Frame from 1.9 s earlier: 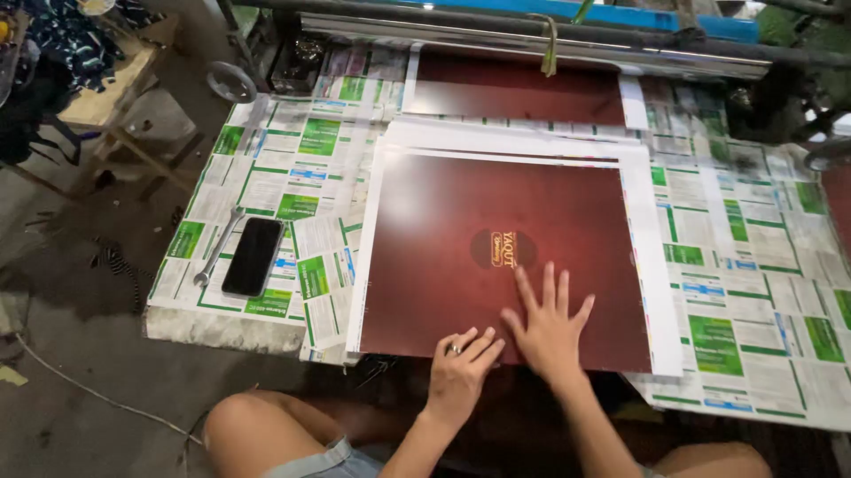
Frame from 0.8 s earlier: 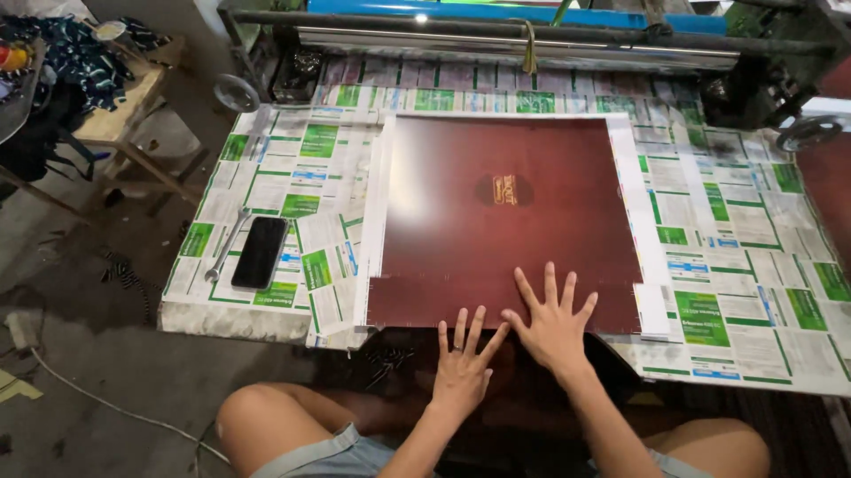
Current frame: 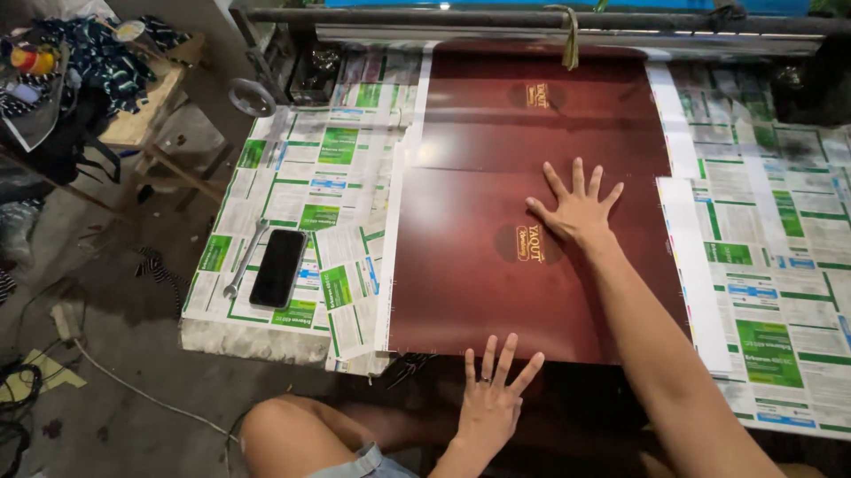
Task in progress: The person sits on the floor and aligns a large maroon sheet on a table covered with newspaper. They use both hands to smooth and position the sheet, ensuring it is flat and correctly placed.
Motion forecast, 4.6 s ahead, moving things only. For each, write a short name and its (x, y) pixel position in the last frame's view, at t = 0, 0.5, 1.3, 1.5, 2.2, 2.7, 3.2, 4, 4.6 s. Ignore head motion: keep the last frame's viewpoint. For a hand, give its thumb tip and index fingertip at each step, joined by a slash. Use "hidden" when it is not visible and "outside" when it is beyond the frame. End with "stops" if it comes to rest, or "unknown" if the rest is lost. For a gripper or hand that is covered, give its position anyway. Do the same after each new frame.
maroon printed sheet: (537, 104) (541, 82) hidden hidden hidden hidden hidden hidden hidden
maroon printed sheet: (529, 252) (529, 252) (532, 259) (543, 247) (539, 187) (535, 116) (538, 83) (538, 83) hidden
maroon printed sheet: hidden hidden hidden (529, 340) (529, 340) (529, 340) (529, 340) (534, 267) (529, 244)
left hand: (517, 401)/(539, 355) (516, 400)/(537, 355) (516, 361)/(529, 337) (532, 399)/(540, 355) (517, 397)/(538, 352) (516, 396)/(539, 353) (517, 397)/(539, 350) (510, 352)/(521, 340) (516, 396)/(533, 350)
right hand: (529, 205)/(549, 164) (525, 235)/(544, 194) (593, 341)/(562, 314) (612, 344)/(588, 297) (527, 298)/(541, 255) (522, 216)/(539, 177) (519, 199)/(541, 161) (572, 352)/(555, 321) (536, 354)/(545, 313)

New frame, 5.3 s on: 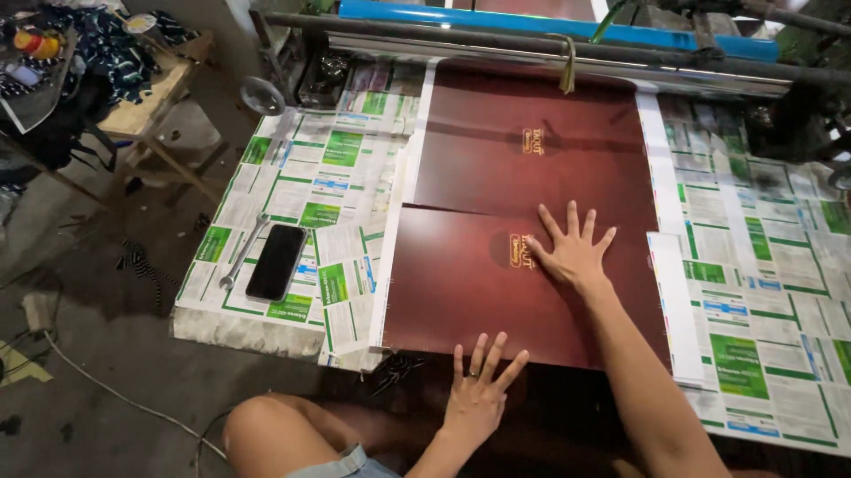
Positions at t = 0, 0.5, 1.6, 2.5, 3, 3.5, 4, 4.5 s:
maroon printed sheet: (533, 143) (533, 115) hidden hidden hidden hidden hidden hidden
maroon printed sheet: (516, 281) (516, 281) (528, 271) (534, 206) (532, 133) (532, 108) (543, 97) hidden
left hand: (502, 396)/(524, 352) (499, 395)/(524, 352) (499, 357)/(510, 340) (503, 395)/(522, 348) (501, 393)/(522, 349) (501, 393)/(521, 348) (503, 385)/(521, 345) (497, 347)/(504, 337)
right hand: (527, 241)/(543, 206) (527, 200)/(544, 166) (553, 359)/(539, 326) (520, 308)/(538, 267) (515, 225)/(536, 190) (515, 196)/(540, 162) (519, 326)/(537, 286) (536, 352)/(531, 313)

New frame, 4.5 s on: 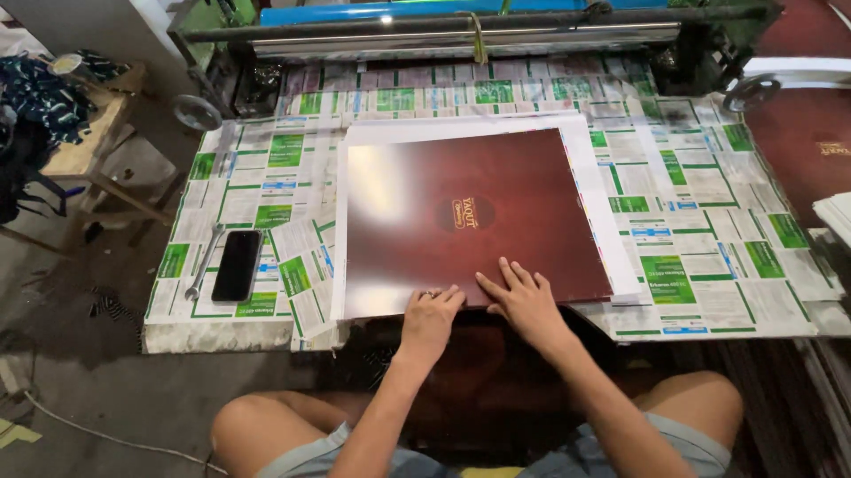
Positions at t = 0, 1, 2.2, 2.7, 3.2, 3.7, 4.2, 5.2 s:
maroon printed sheet: (467, 216) (455, 150) (443, 74) (443, 74) hidden hidden hidden hidden
maroon printed sheet: hidden (459, 272) (459, 272) (468, 220) (459, 177) (453, 162) (454, 115) (451, 82)
left hand: (454, 308)/(459, 299) (469, 352)/(472, 298) (469, 348)/(472, 296) (459, 311)/(466, 294) (473, 347)/(475, 302) (468, 350)/(475, 302) (466, 347)/(476, 303) (461, 341)/(474, 300)
right hand: (491, 307)/(480, 273) (458, 257)/(468, 217) (465, 238)/(476, 202) (498, 316)/(486, 282) (490, 304)/(486, 274) (470, 274)/(477, 235) (461, 216)/(473, 180) (482, 309)/(484, 270)

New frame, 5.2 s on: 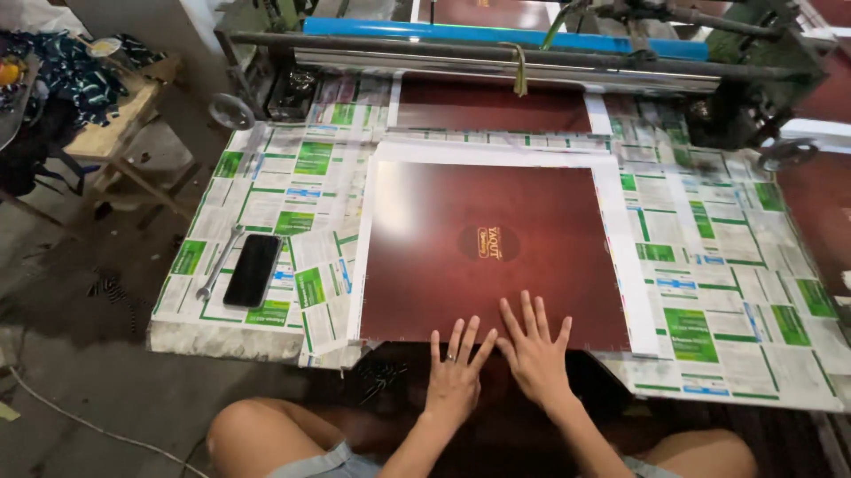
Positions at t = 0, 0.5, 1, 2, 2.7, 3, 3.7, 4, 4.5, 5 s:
maroon printed sheet: (491, 246) (489, 247) (495, 244) (494, 153) (496, 105) (496, 105) hidden hidden hidden hidden
maroon printed sheet: hidden (491, 298) (491, 298) (491, 298) (491, 298) (491, 298) (501, 241) (498, 214) (497, 181) (495, 123)
left hand: (473, 370)/(493, 330) (479, 375)/(496, 340) (479, 372)/(485, 328) (470, 365)/(486, 330) (472, 366)/(488, 333) (470, 369)/(489, 329) (485, 385)/(507, 363) (475, 371)/(492, 333) stops
right hand: (499, 340)/(506, 299) (528, 314)/(509, 289) (538, 308)/(520, 283) (494, 254)/(510, 217) (491, 202)/(511, 170) (498, 282)/(512, 243) (540, 333)/(518, 298) (519, 311)/(516, 282) (493, 286)/(509, 244) (489, 211)/(506, 178)

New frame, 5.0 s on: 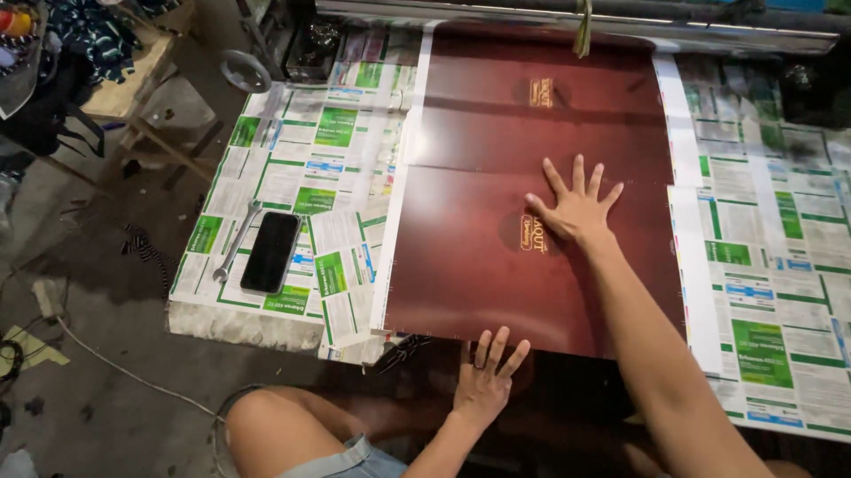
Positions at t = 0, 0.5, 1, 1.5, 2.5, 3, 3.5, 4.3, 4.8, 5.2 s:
maroon printed sheet: (541, 98) (549, 72) (549, 72) hidden hidden hidden hidden hidden hidden hidden
maroon printed sheet: (532, 248) (532, 248) (532, 248) (549, 225) (546, 110) (543, 74) (543, 74) hidden hidden hidden
maroon printed sheet: hidden hidden hidden (529, 251) (529, 251) (529, 251) (529, 251) (536, 224) (538, 188) (543, 111)
right hand: (527, 199)/(548, 160) (526, 205)/(552, 166) (539, 353)/(541, 311) (560, 321)/(563, 292) (533, 213)/(555, 172) (528, 181)/(554, 140) (521, 343)/(536, 296) (551, 315)/(551, 284) (524, 309)/(543, 262) (530, 227)/(549, 184)

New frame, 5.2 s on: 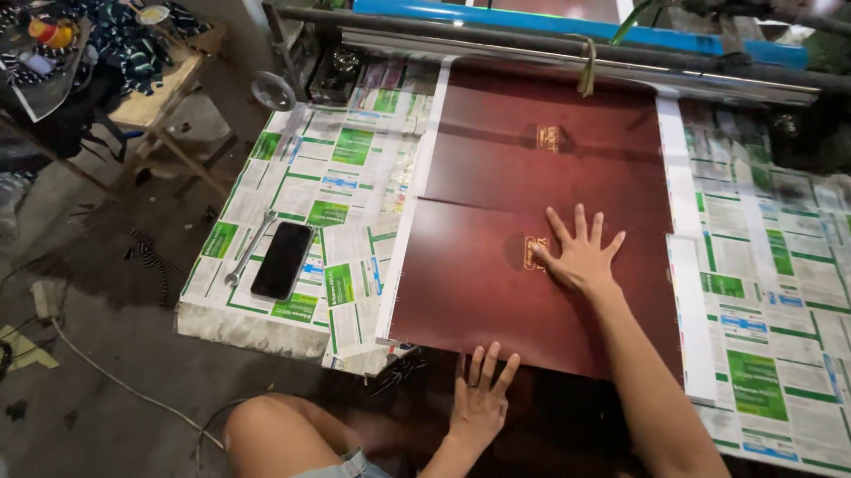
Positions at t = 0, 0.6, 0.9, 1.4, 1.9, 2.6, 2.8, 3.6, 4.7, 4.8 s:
maroon printed sheet: (548, 141) (552, 103) (552, 103) hidden hidden hidden hidden hidden hidden hidden
maroon printed sheet: (529, 281) (529, 281) (529, 281) (537, 280) (546, 263) (545, 133) (543, 119) (556, 100) hidden hidden
maroon printed sheet: hidden hidden hidden (535, 265) (535, 265) (535, 265) (535, 265) (535, 265) (551, 198) (551, 180)
right hand: (532, 250)/(551, 210) (530, 237)/(553, 198) (521, 343)/(536, 300) (550, 335)/(542, 305) (534, 363)/(549, 321) (528, 222)/(547, 189) (529, 207)/(550, 171) (542, 361)/(545, 322) (529, 313)/(551, 268) (530, 289)/(551, 246)

